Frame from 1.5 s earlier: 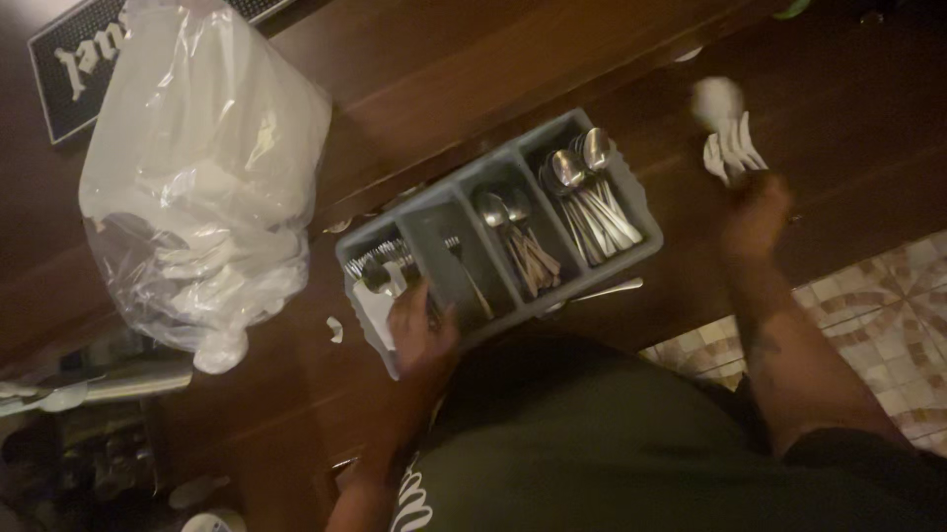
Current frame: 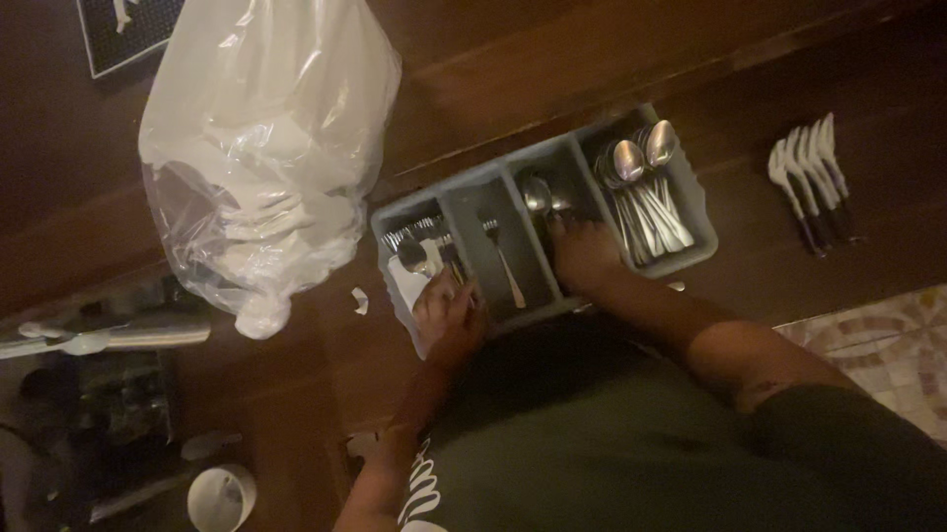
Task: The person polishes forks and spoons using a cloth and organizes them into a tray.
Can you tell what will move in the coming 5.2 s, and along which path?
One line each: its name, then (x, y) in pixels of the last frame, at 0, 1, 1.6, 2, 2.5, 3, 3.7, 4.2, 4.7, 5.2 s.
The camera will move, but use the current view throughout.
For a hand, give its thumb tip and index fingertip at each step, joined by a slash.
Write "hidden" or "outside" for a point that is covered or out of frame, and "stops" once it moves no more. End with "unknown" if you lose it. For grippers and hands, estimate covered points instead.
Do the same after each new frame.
left hand: (482, 306)/(473, 279) (472, 302)/(460, 276) stops
right hand: (561, 254)/(561, 227) (585, 244)/(578, 229) (574, 257)/(569, 219) (566, 243)/(565, 214) (561, 246)/(556, 217) (561, 244)/(559, 215) (559, 250)/(557, 221) stops

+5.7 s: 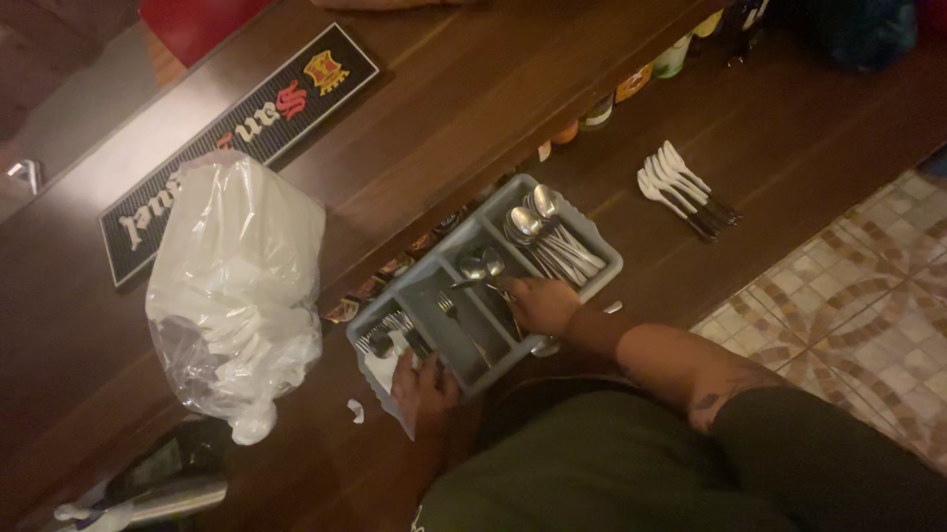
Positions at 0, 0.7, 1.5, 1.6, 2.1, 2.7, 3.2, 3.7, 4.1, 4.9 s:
metal fork: (465, 328) (462, 331) (459, 334) (457, 331) (451, 317) (453, 333) (412, 393) (392, 410) (399, 382) (412, 335)
metal spoon: (494, 285) (504, 289) (488, 295) (494, 298) (496, 298) (450, 331) (410, 392) hidden hidden (411, 338)
left hand: (448, 372)/(434, 351) (450, 303)/(446, 304) (439, 301)/(439, 292) (440, 302)/(433, 283) (424, 291)/(422, 281) (425, 315)/(423, 312) (373, 381)/(378, 369) (328, 384)/(349, 392) (349, 380)/(364, 402) (378, 379)/(375, 374)
right hand: (510, 302)/(502, 280) (509, 299)/(505, 274) (500, 306)/(503, 279) (511, 308)/(508, 280) (508, 300)/(497, 283) (470, 342)/(459, 340) (436, 396)/(441, 399) (426, 409)/(442, 423) (450, 414)/(448, 409) (422, 378)/(428, 360)

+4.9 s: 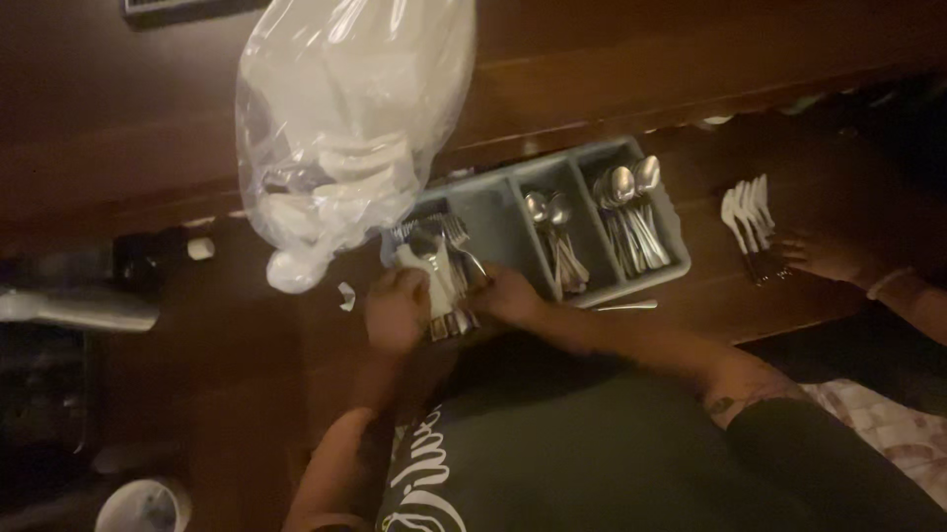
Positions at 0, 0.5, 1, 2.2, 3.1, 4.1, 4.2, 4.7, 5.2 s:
metal fork: (472, 259) (482, 263) (490, 253) (495, 244) (495, 247) (501, 256) stops
metal spoon: (469, 262) (477, 256) (485, 251) hidden hidden hidden hidden hidden hidden
long metal spoon: (442, 270) (460, 270) (465, 268) (467, 264) (467, 265) (478, 278) stops
left hand: (424, 287)/(422, 281) (431, 280)/(420, 282) (411, 292)/(410, 294) (454, 319)/(443, 288) (441, 321)/(433, 297) (446, 321)/(446, 307) (443, 317)/(442, 306) (446, 321)/(443, 313) (432, 305)/(431, 302)
right hand: (465, 306)/(475, 291) (474, 299)/(481, 292) (478, 296)/(495, 284) (478, 289)/(496, 278) (479, 291)/(498, 280) (484, 300)/(503, 290) stops

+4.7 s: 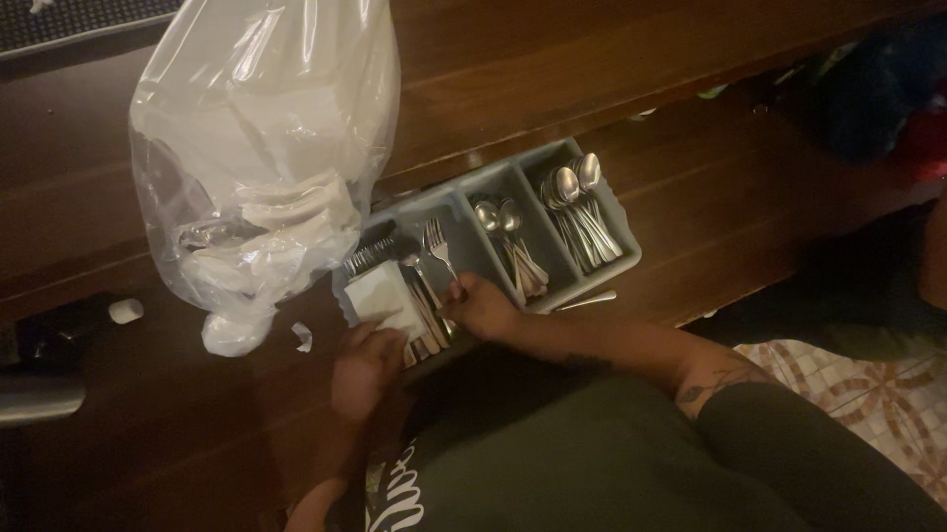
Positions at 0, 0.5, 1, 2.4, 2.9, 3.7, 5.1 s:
metal fork: (450, 266) (451, 265) (444, 260) (441, 258) (442, 259) (438, 262) (406, 285)
white paper napkin: (385, 300) (386, 297) (377, 297) (373, 294) (372, 295) (368, 299) (314, 338)
long metal spoon: (429, 291) (426, 286) (420, 283) (418, 280) (419, 281) (414, 286) (381, 301)
left hand: (402, 342)/(397, 334) (385, 328)/(384, 325) (355, 317)/(354, 313) (380, 344)/(400, 321) (397, 336)/(393, 325) (392, 339)/(394, 333) (297, 349)/(298, 349)
right hand: (440, 313)/(457, 299) (439, 311)/(456, 296) (436, 307)/(450, 294) (435, 306)/(450, 293) (435, 307)/(448, 292) (434, 307)/(448, 295) (411, 331)/(418, 314)

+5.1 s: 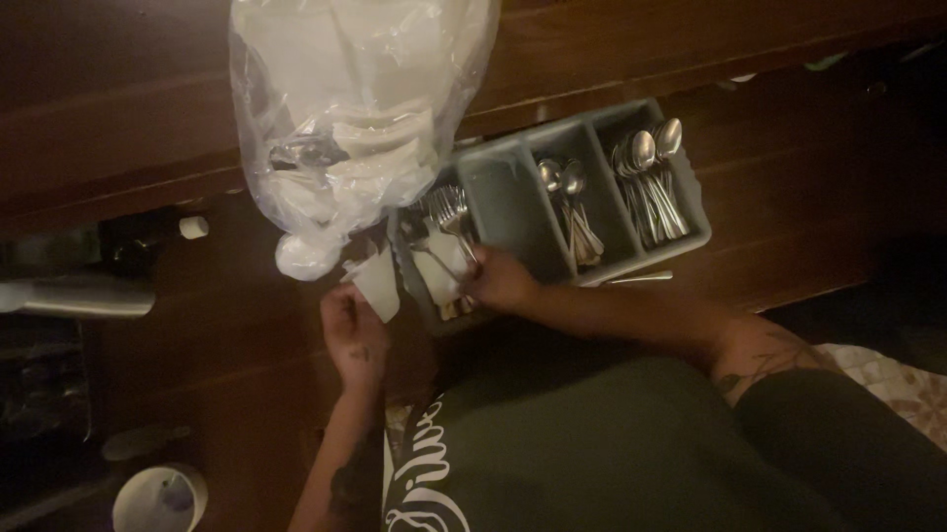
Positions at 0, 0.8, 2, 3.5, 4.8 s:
metal fork: (465, 244) (520, 211) hidden hidden hidden
white paper napkin: (376, 282) (500, 253) (585, 293) (559, 271) (559, 264)
left hand: (359, 290)/(360, 290) (507, 323)/(523, 302) (583, 295)/(526, 250) (521, 277)/(486, 242) (532, 274)/(535, 258)
right hand: (464, 290)/(472, 274) (495, 270)/(499, 248) (589, 286)/(574, 275) (559, 268)/(554, 255) (575, 262)/(556, 244)

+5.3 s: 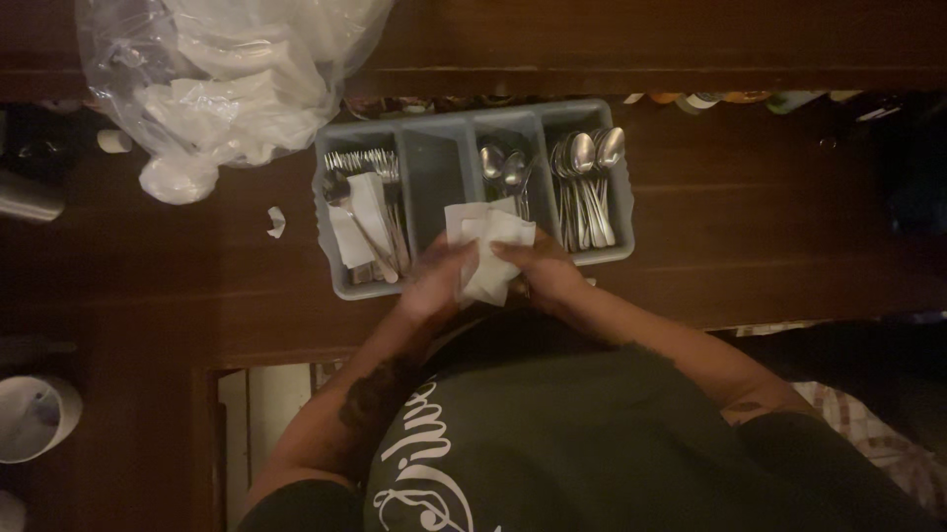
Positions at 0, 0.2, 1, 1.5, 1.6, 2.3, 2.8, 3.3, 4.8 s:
metal fork: hidden hidden (521, 183) (549, 195) (529, 201) (477, 248) (500, 269) (504, 289) (510, 288)
metal spoon: hidden hidden hidden (543, 197) (526, 201) (482, 245) (500, 270) (505, 291) (511, 289)
white paper napkin: (488, 248) (485, 243) (482, 242) (430, 228) (411, 227) (442, 239) (484, 250) (475, 247) (508, 253)
left hand: (474, 244)/(485, 234) (463, 247)/(473, 237) (460, 234)/(478, 213) (406, 260)/(404, 223) (395, 252)/(395, 219) (420, 211)/(453, 206) (482, 225)/(485, 171) (477, 217)/(471, 144) (500, 233)/(508, 233)
right hand: (495, 244)/(491, 231) (503, 240)/(502, 227) (494, 245)/(497, 224) (546, 226)/(539, 205) (539, 235)/(520, 223) (504, 269)/(481, 272) (504, 237)/(535, 199) (506, 252)/(495, 235) (508, 215)/(517, 211)

